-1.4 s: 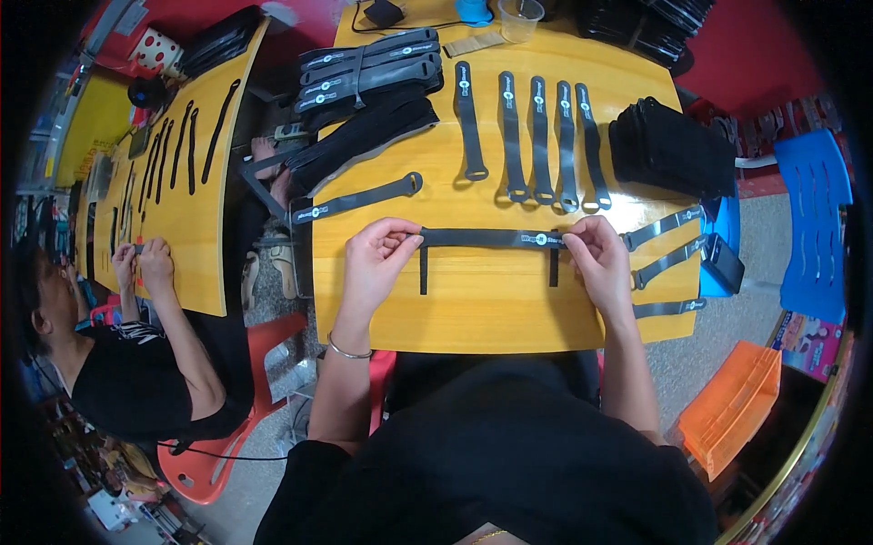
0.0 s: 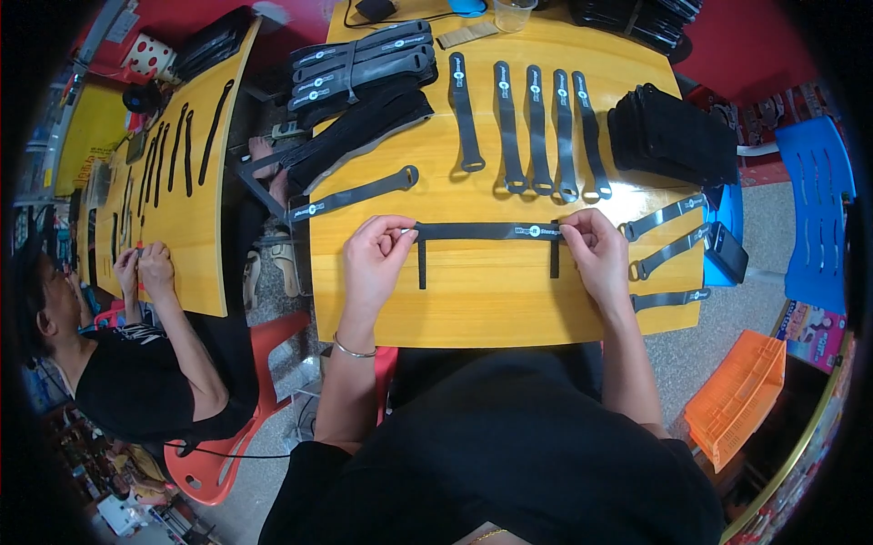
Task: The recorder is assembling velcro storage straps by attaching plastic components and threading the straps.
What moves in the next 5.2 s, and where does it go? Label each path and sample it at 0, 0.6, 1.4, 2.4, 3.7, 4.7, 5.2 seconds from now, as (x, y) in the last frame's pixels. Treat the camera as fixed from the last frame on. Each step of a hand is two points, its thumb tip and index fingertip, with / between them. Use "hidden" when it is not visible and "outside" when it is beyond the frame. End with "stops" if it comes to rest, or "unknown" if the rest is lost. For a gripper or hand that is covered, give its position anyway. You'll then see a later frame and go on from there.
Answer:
black velcro strap with white logo: (353, 195) (353, 195) (353, 195) (353, 195) (353, 195) (358, 283) (428, 267)
right hand: (570, 224)/(574, 221) (569, 223)/(574, 221) (569, 222)/(573, 219) (565, 225)/(573, 220) (550, 268)/(558, 233) (445, 293)/(436, 251) (498, 291)/(482, 281)

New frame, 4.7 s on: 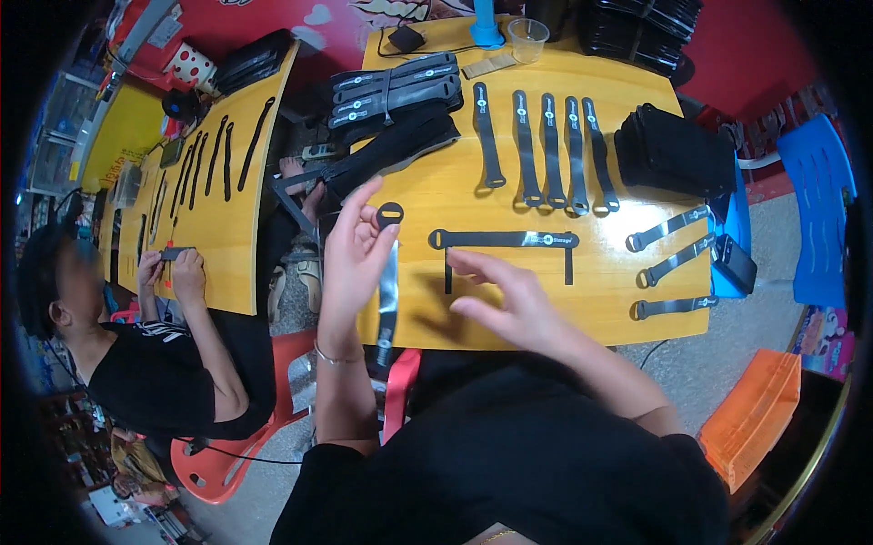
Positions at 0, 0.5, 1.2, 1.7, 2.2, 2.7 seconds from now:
black velcro strap with white logo: (389, 283) (454, 270) (503, 249) stops
left hand: (397, 226)/(390, 187) (407, 242)/(399, 235) (433, 247)/(434, 241) (434, 241)/(431, 235) stops
right hand: (469, 291)/(461, 253) (517, 291)/(501, 284) (585, 250)/(578, 237) (581, 240)/(584, 234) stops

